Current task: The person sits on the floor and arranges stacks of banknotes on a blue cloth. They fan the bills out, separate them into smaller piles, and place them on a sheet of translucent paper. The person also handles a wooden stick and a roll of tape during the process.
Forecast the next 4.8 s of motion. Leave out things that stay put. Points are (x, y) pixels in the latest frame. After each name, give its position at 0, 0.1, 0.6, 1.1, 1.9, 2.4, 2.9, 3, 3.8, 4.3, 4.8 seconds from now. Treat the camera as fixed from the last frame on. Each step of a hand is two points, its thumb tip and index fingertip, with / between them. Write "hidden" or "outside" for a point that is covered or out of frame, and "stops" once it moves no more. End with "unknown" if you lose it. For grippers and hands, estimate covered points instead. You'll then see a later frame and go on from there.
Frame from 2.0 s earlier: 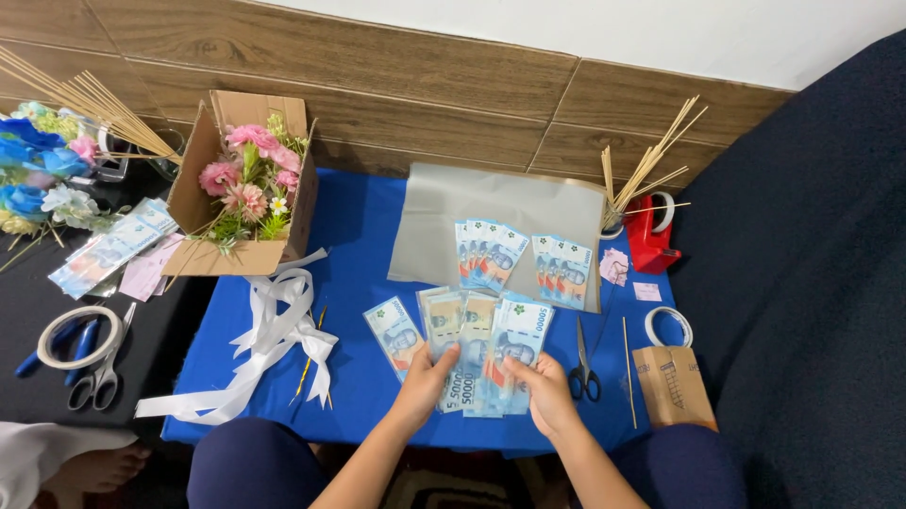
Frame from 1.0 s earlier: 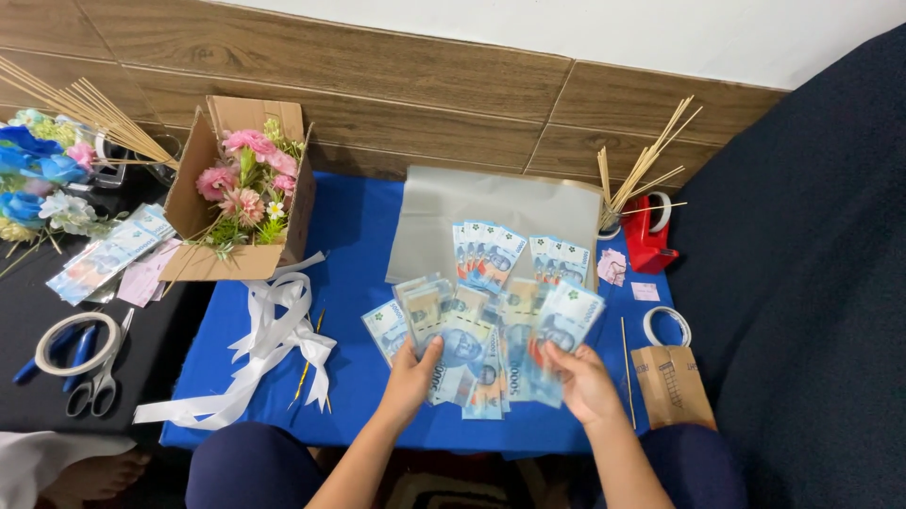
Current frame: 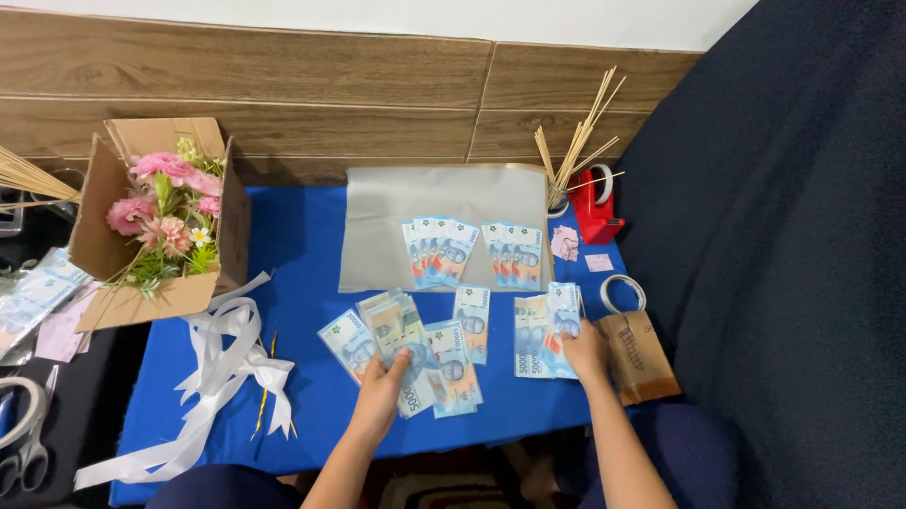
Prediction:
fanned stack of blue banknotes: (563, 325) (565, 325) (560, 319) (470, 370) (486, 353) (503, 345) (583, 313) (585, 323) (612, 324) (623, 315) (517, 367)
bunch of reverse-side blue banknotes: (396, 344) (399, 343) (408, 349) (420, 352) (426, 354) (425, 347) (423, 349) (418, 350) (415, 350) (416, 352) (427, 351)
left hand: (406, 348)/(412, 336) (409, 347)/(413, 336) (417, 351)/(419, 338) (441, 361)/(444, 343) (424, 353)/(439, 344) (426, 350)/(434, 350) (418, 348)/(424, 338) (417, 348)/(422, 337) (417, 349)/(420, 340) (419, 350)/(422, 338) (429, 354)/(435, 341)
right hand: (565, 331)/(572, 329) (568, 332)/(574, 332) (547, 327)/(546, 310) (461, 372)/(459, 361) (479, 354)/(477, 344) (496, 347)/(497, 336) (574, 315)/(580, 301) (575, 326)/(580, 319) (603, 324)/(604, 315) (616, 317)/(618, 301) (509, 369)/(506, 346)

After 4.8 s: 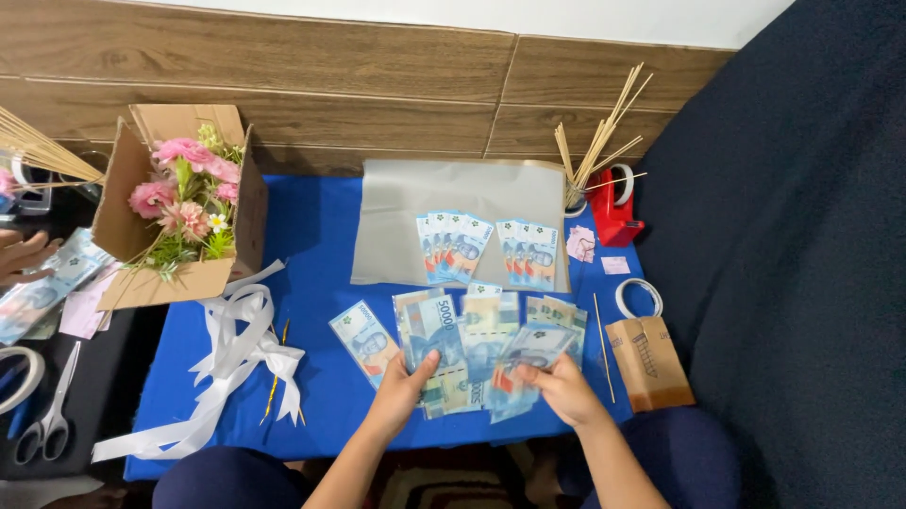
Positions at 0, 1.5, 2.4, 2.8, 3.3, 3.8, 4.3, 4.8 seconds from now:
fanned stack of blue banknotes: (527, 368) (493, 366) (542, 338) (503, 361) (505, 354) (519, 347) (536, 336) (533, 336)
left hand: (438, 351)/(445, 339) (448, 362)/(456, 349) (419, 342)/(411, 370) (451, 360)/(459, 349) (446, 359)/(451, 342) (442, 355)/(447, 337) (438, 352)/(442, 336) (439, 352)/(438, 336)
right hand: (518, 369)/(516, 346) (487, 372)/(485, 357) (534, 345)/(529, 322) (496, 363)/(493, 347) (500, 357)/(498, 344) (510, 354)/(509, 346) (525, 344)/(522, 330) (520, 346)/(519, 328)

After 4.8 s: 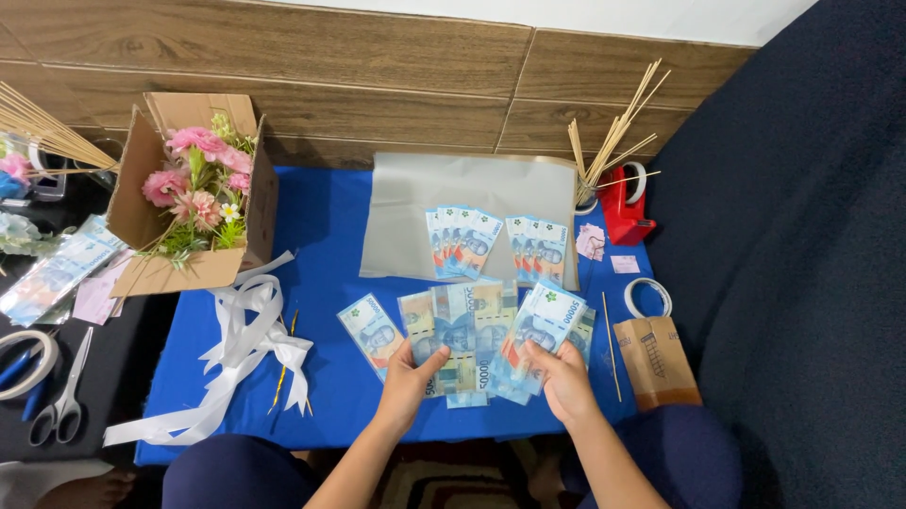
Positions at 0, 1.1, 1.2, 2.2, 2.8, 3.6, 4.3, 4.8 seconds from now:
fanned stack of blue banknotes: (541, 334) (548, 333) (548, 333) (535, 342) (507, 361) (537, 350) (566, 335) (577, 345)
bunch of reverse-side blue banknotes: (444, 339) (442, 335) (442, 335) (448, 337) (448, 353) (449, 345) (425, 333) (394, 324)
left hand: (447, 347)/(446, 331) (445, 346)/(439, 328) (445, 346)/(439, 329) (447, 348)/(445, 333) (447, 359)/(448, 340) (448, 353)/(443, 319) (411, 339)/(411, 311) (389, 326)/(383, 308)
right hand: (528, 343)/(526, 325) (537, 339)/(535, 321) (537, 339)/(536, 322) (525, 348)/(524, 331) (508, 355)/(506, 340) (524, 355)/(522, 339) (560, 335)/(561, 316) (571, 350)/(588, 344)

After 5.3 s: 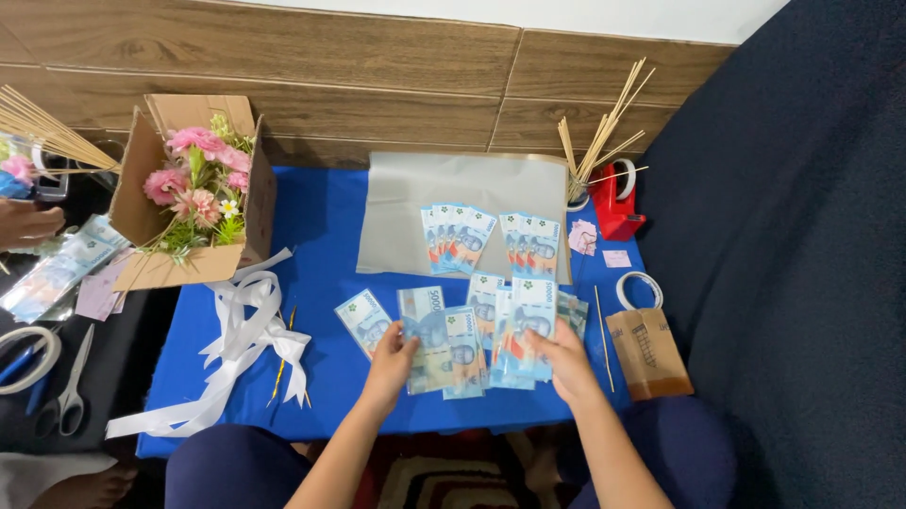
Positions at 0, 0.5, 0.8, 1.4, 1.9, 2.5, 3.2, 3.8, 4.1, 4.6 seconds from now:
fanned stack of blue banknotes: (527, 331) (478, 338) (475, 338) (481, 330) (477, 331) (471, 343) (476, 350) (536, 318) (475, 345) (527, 323)
left hand: (422, 338)/(419, 322) (455, 355)/(449, 333) (450, 349)/(449, 332) (449, 350)/(447, 325) (441, 343)/(438, 317) (445, 346)/(447, 332) (446, 344)/(433, 333) (411, 343)/(392, 325) (457, 354)/(456, 330) (397, 336)/(388, 316)
right hand: (526, 330)/(531, 314) (488, 339)/(489, 329) (481, 336)/(478, 335) (500, 329)/(496, 323) (496, 339)/(497, 322) (482, 346)/(479, 337) (479, 352)/(477, 338) (535, 315)/(537, 311) (480, 345)/(478, 334) (520, 318)/(521, 315)

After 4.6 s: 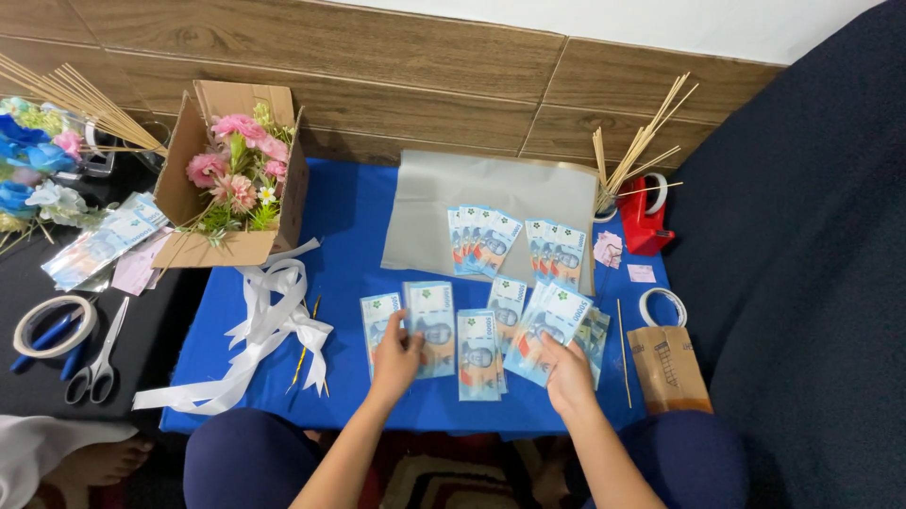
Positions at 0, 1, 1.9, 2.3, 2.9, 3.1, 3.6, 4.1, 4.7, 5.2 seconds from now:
fanned stack of blue banknotes: (549, 332) (582, 324) (599, 328) (590, 329) (538, 338) (497, 360) (419, 330) (401, 310) stops
single blue banknote: (382, 331) (381, 340) (442, 316) (443, 324) (408, 342) (398, 372) stops
thin bunch of blue banknotes: (430, 328) (453, 307) (453, 307) (424, 301) (378, 313) (371, 318) stops
left hand: (419, 334)/(410, 314) (371, 330)/(352, 319) (432, 302)/(419, 291) (447, 331)/(412, 312) (414, 338)/(353, 302) (467, 346)/(480, 339) (426, 323)/(431, 333) (398, 305)/(404, 306) (395, 306)/(395, 301) (396, 303)/(390, 297)
right hand: (543, 327)/(543, 324) (575, 318)/(576, 316) (595, 315)/(595, 312) (585, 321)/(584, 318) (536, 341)/(537, 332) (503, 365)/(500, 340) (487, 349)/(504, 344) (476, 366)/(510, 340) (504, 352)/(517, 337) (474, 356)/(505, 341)

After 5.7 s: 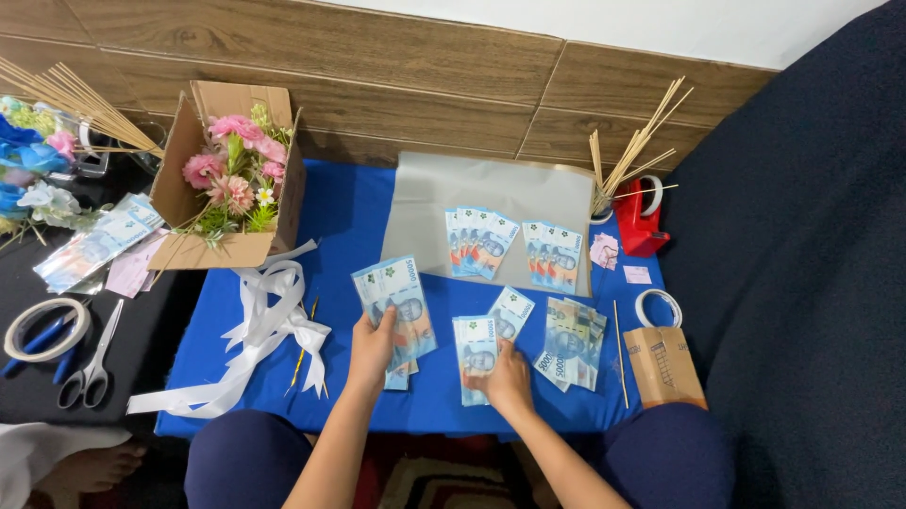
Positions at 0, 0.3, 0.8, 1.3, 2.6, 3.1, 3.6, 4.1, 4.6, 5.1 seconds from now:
fanned stack of blue banknotes: (395, 310) (395, 309) (425, 323) (468, 330) (350, 280) (306, 281) (388, 297) (457, 322) (473, 339) (473, 338)
small pile of blue banknotes: (477, 359) (475, 359) (514, 310) (492, 319) hidden hidden hidden hidden hidden hidden
single blue banknote: (510, 314) (510, 314) (510, 314) (510, 314) (481, 339) (474, 343) (479, 340) (531, 310) (504, 336) (501, 338)
left hand: (398, 304)/(389, 298) (391, 306)/(397, 299) (430, 310)/(433, 327) (473, 344)/(468, 329) (363, 289)/(345, 284) (323, 288)/(290, 280) (402, 310)/(383, 305) (470, 333)/(452, 320) (476, 347)/(452, 327) (475, 350)/(432, 305)
right hand: (463, 381)/(500, 345) (466, 382)/(495, 340) (517, 325)/(527, 303) (484, 342)/(487, 329) (478, 365)/(484, 354) (488, 387)/(469, 358) (481, 363)/(494, 354) (524, 328)/(524, 336) (505, 349)/(508, 343) (506, 355)/(514, 333)

